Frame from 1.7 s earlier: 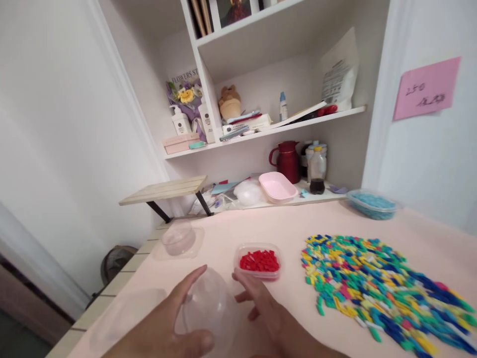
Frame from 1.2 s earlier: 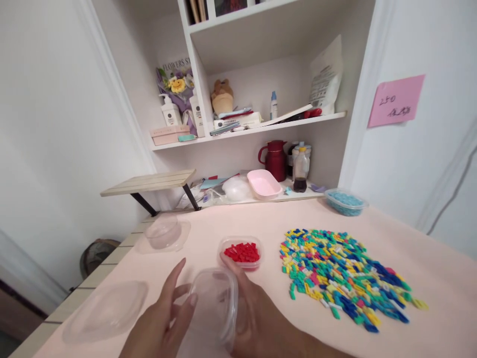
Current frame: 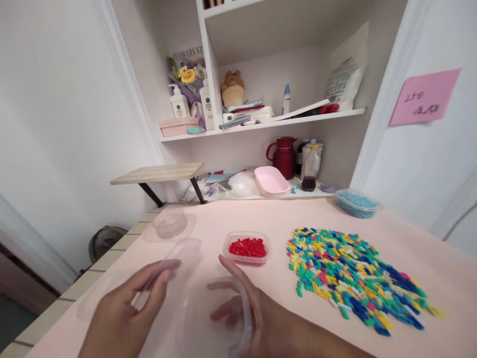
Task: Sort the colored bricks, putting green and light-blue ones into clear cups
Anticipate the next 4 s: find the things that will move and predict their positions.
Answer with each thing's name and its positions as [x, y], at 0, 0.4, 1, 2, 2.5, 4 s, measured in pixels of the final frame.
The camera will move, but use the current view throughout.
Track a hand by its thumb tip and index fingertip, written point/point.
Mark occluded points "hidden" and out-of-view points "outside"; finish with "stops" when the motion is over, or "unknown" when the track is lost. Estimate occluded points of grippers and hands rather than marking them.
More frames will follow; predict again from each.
clear empty plastic container: [216, 318] [247, 251] [215, 286] [149, 251] stops
clear plastic lid: [171, 283] hidden hidden [203, 318] [208, 320] [222, 232]
right hand: outside/[221, 258] [249, 292]/[259, 221] [234, 340]/[231, 248] [233, 335]/[216, 301] [241, 339]/[221, 288] [272, 235]/[257, 245]

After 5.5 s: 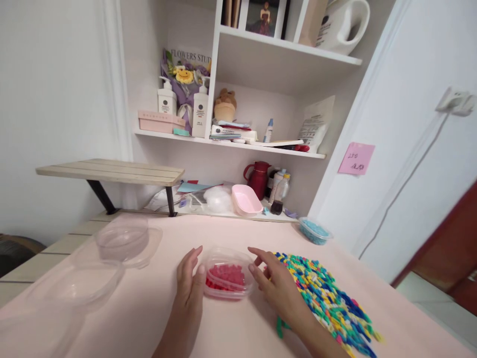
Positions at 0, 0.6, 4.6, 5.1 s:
clear plastic lid: [226, 268] [224, 269] [285, 222] [285, 222]
right hand: [252, 266]/[247, 251] [246, 272]/[232, 261] [327, 255]/[321, 246] [305, 251]/[295, 244]

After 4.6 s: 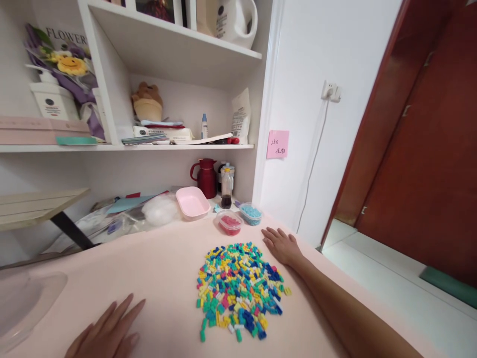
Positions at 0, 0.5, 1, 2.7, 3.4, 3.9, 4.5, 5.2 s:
pile of mixed colored bricks: [237, 288] [237, 288] [213, 307] [192, 323] [160, 352] [171, 344] outside outside
right hand: [265, 240]/[262, 232] [244, 245]/[239, 239] [206, 273]/[201, 252] [212, 291]/[206, 265] [216, 296]/[210, 260] unknown

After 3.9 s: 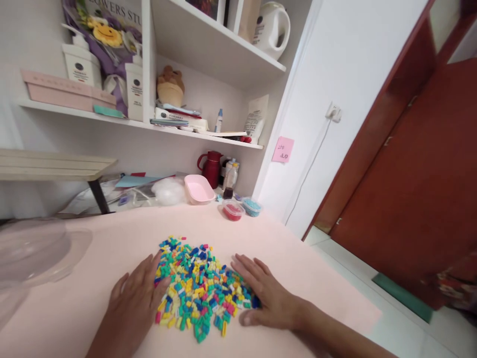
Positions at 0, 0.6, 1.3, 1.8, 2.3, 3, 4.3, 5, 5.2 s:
pile of mixed colored bricks: [200, 286] [174, 287] [167, 285] [179, 276] [180, 276] [183, 283] [171, 291] [168, 298] [171, 296]
left hand: [158, 284]/[160, 260] [150, 271]/[152, 254] [129, 264]/[140, 256] [134, 263]/[144, 257] [145, 266]/[150, 260] [135, 266]/[143, 260] [141, 276]/[145, 259] [138, 262]/[143, 250] [140, 263]/[146, 251]

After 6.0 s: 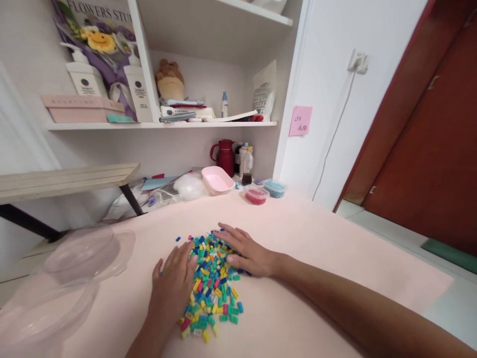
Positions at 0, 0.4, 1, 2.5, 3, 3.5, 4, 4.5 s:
clear empty plastic container: [61, 305] [61, 305] [61, 305] [61, 305] [11, 338] [60, 280] [220, 216] [237, 221]
pile of mixed colored bricks: [210, 278] [211, 283] [210, 281] [210, 276] [199, 277] stops
left hand: [189, 261]/[193, 246] [188, 261]/[192, 248] [201, 269]/[195, 249] [208, 282]/[213, 250] [64, 308]/[30, 340] [65, 294]/[62, 309] [239, 221]/[233, 227] [246, 209]/[245, 204]
right hand: [225, 264]/[214, 235] [227, 240]/[217, 225] [223, 277]/[209, 247] [243, 218]/[232, 215] [240, 221]/[229, 221] [238, 222]/[229, 226] [256, 207]/[250, 214] [275, 190]/[266, 196]

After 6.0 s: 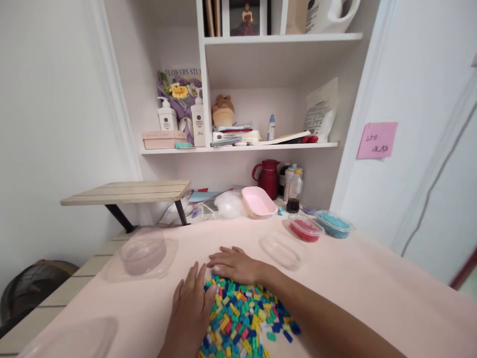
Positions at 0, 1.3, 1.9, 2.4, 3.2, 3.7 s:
small green brick: hidden hidden hidden hidden [282, 298] [311, 247]
left hand: [209, 290]/[205, 270] [218, 296]/[222, 276] [219, 289]/[220, 271] [218, 282]/[220, 270] [218, 280]/[220, 271] [210, 275]/[213, 271]
right hand: [213, 269]/[206, 267] [294, 317]/[275, 297] [284, 289]/[270, 286] [292, 299]/[281, 299] [285, 304]/[278, 297] [312, 250]/[310, 245]

